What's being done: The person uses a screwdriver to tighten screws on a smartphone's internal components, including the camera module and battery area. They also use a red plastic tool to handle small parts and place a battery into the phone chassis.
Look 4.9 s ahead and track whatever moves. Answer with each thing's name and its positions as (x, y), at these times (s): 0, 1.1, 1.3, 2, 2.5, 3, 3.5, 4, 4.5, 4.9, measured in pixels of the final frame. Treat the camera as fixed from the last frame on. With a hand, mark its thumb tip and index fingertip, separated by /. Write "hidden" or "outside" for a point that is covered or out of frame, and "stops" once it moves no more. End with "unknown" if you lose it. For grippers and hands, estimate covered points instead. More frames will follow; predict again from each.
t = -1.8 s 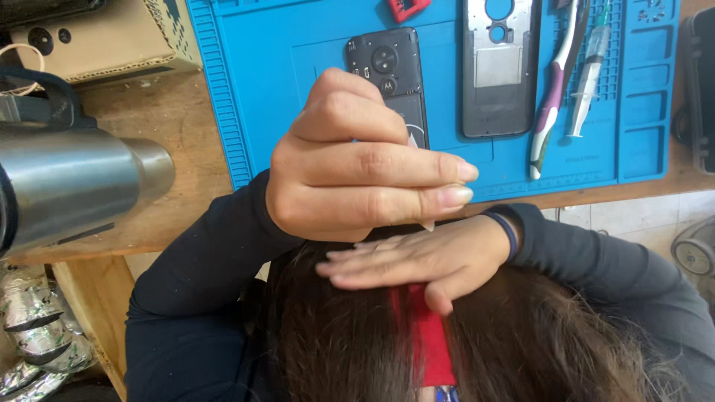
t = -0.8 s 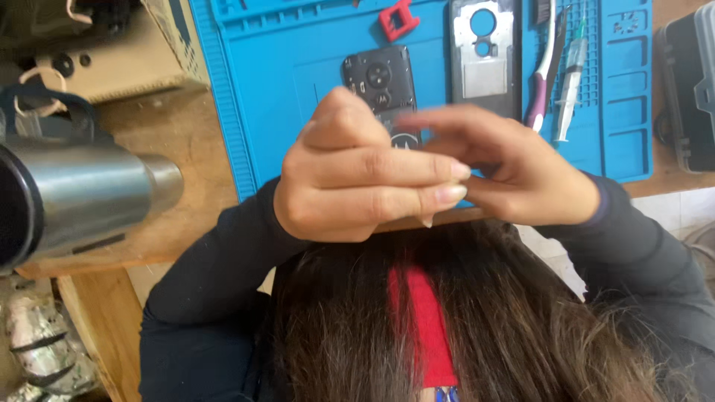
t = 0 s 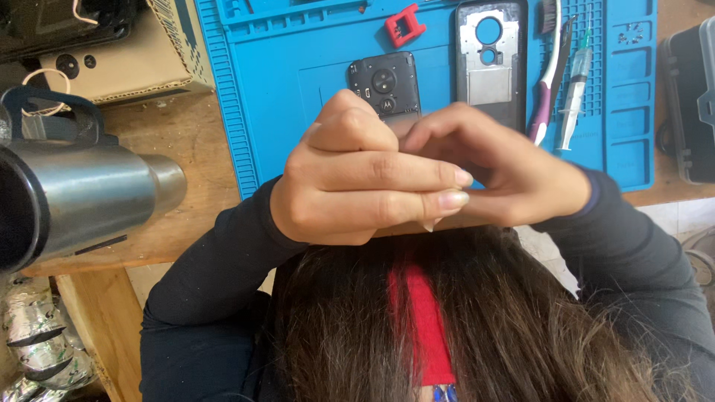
red and black screwdriver: hidden hidden hidden hidden (506, 200) (452, 142) (456, 132) stops
red plastic magnetizer block: (404, 26) (404, 26) (404, 26) (404, 26) (404, 26) (404, 26) (416, 14) (457, 87) (461, 98) (459, 98)
left hand: (424, 206)/(461, 200) (415, 199)/(457, 188) (433, 212)/(467, 189) (464, 231)/(502, 247) (402, 115)/(419, 77) (407, 49)/(392, 5) (407, 35)/outside (441, 104)/(429, 51) (427, 100)/(438, 107) (424, 105)/(435, 110)
right hand: (427, 215)/(411, 161) (432, 187)/(414, 149) (410, 234)/(445, 162) (449, 240)/(462, 210) (512, 233)/(494, 218) (460, 211)/(447, 186) (486, 44)/(500, 6) (455, 111)/(472, 67) (460, 114)/(473, 71) (456, 116)/(470, 73)

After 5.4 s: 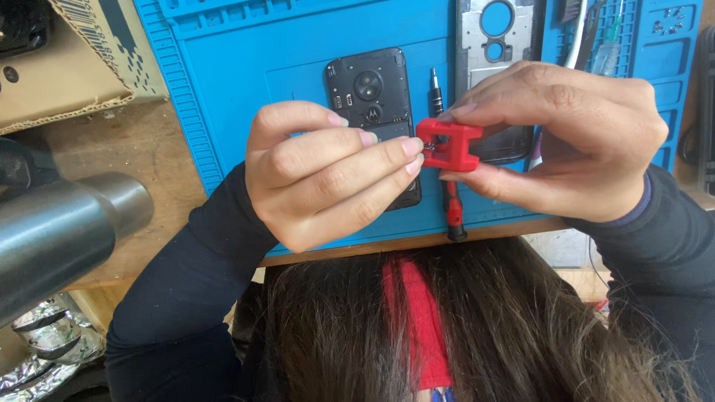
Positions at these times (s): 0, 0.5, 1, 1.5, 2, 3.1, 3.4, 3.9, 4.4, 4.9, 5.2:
red and black screwdriver: (448, 179) (448, 179) (448, 179) (441, 171) (594, 298) (584, 302) (595, 299) (571, 290) (554, 280) (561, 280) (559, 268)
red plastic magnetizer block: (448, 145) (442, 133) (435, 24) stops
tiny screw: hidden hidden hidden hidden (383, 194) (390, 179) (391, 171) (367, 166) (373, 173) (377, 170) (375, 165)
left hand: (403, 162)/(417, 165) (395, 169)/(389, 170) (346, 153)/(358, 143) (372, 165)/(369, 161) (374, 164)/(377, 168) (374, 175)/(384, 165) (373, 172)/(384, 158) (351, 158)/(369, 161) (355, 166)/(370, 166) (363, 164)/(374, 163) (360, 164)/(375, 159)
right hand: (442, 163)/(463, 113) (441, 165)/(453, 100) (430, 50)/outside (451, 221)/(436, 213) (631, 317)/(667, 294) (607, 328)/(674, 308) (618, 333)/(686, 304) (597, 323)/(660, 299) (567, 312)/(635, 288) (569, 304)/(644, 289) (560, 281)/(638, 279)

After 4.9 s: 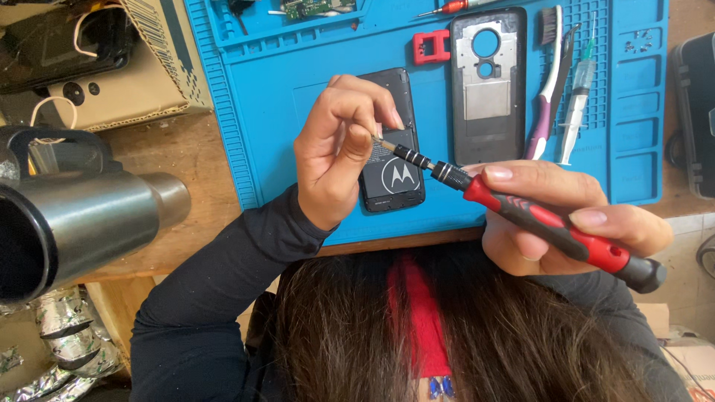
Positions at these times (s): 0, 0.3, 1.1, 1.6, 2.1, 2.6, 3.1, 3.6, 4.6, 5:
red and black screwdriver: (514, 208) (515, 202) (515, 209) (407, 241) (378, 243) (387, 235) (395, 228) (406, 216) (402, 215) (394, 221)
left hand: (362, 127)/(373, 137) (361, 127)/(374, 134) (320, 111)/(368, 80) (284, 89)/(314, 64) (282, 99)/(323, 95) (406, 257)/(425, 240) (369, 212)/(360, 216) (378, 217)/(370, 219) (371, 216)/(368, 216) (372, 216)/(366, 216)
right hand: (531, 242)/(587, 222) (527, 228)/(584, 216) (543, 246)/(586, 215) (454, 252)/(467, 226) (437, 252)/(442, 222) (414, 231)/(430, 199) (424, 224)/(442, 190) (416, 223)/(438, 189) (429, 219)/(446, 185) (420, 224)/(438, 191)

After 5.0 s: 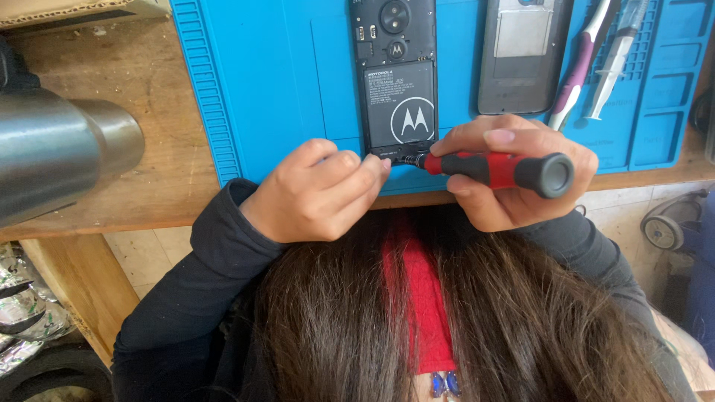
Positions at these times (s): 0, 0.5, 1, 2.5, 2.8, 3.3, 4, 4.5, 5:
left hand: (388, 169)/(381, 169) (522, 184)/(502, 180) (519, 228)/(534, 204) (523, 246)/(527, 228) (540, 251)/(553, 230) (509, 236)/(540, 217) (484, 224)/(521, 202) (498, 210)/(526, 207) (496, 228)/(518, 223)
right hand: (453, 180)/(488, 137) (437, 191)/(456, 147) (464, 221)/(469, 130) (450, 190)/(490, 199) (467, 204)/(504, 206) (457, 198)/(480, 187) (429, 209)/(483, 180) (455, 206)/(474, 206) (473, 202)/(481, 220)

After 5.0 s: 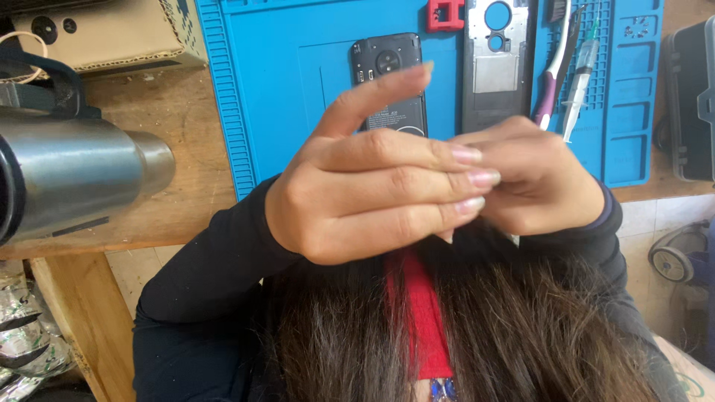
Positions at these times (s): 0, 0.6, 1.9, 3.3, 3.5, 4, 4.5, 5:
red and black screwdriver: hidden hidden hidden (448, 158) (515, 159) (453, 157) (446, 144) (446, 144)
red plastic magnetizer block: (446, 15) (446, 15) (446, 15) (446, 15) (446, 15) (446, 15) (474, 8) (535, 118)
left hand: (461, 201)/(477, 197) (445, 189)/(468, 179) (469, 192)/(485, 198) (342, 185)/(371, 91) (380, 143)/(393, 71) (436, 36)/outside (450, 29)/outside (499, 121)/(491, 127)
right hand: (451, 195)/(459, 211) (404, 188)/(455, 160) (416, 196)/(470, 178) (416, 177)/(414, 157) (468, 151)/(468, 159) (463, 184)/(444, 176) (511, 145)/(471, 143) (518, 151)/(544, 86)

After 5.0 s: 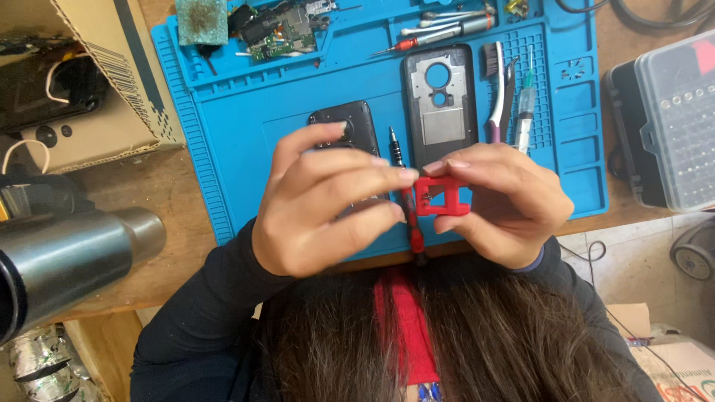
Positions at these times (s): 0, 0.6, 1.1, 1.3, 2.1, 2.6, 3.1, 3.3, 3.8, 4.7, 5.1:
red and black screwdriver: (407, 195) (407, 195) (407, 195) (407, 195) (407, 195) (407, 195) (407, 195) (407, 195) (410, 193) (499, 228) (494, 224)
red plastic magnetizer block: (442, 197) (426, 200) (422, 204) (419, 211) (416, 218) (420, 171) (346, 87) (347, 95) stops
left hand: (401, 210)/(398, 213) (395, 214)/(404, 215) (392, 216)/(403, 218) (391, 227)/(400, 228) (393, 241)/(398, 238) (346, 236)/(342, 236) (287, 233)/(309, 222) (307, 204)/(316, 205) (313, 161)/(266, 132) (324, 206)/(299, 180) (328, 202)/(303, 175)
right hand: (436, 222)/(451, 165) (418, 228)/(437, 178) (416, 234)/(429, 181) (419, 239)/(422, 184) (423, 240)/(410, 189) (422, 191)/(430, 153) (362, 94)/(366, 70) (365, 104)/(364, 74) (400, 265)/(393, 267) (545, 299)/(570, 254) (535, 294)/(563, 257)

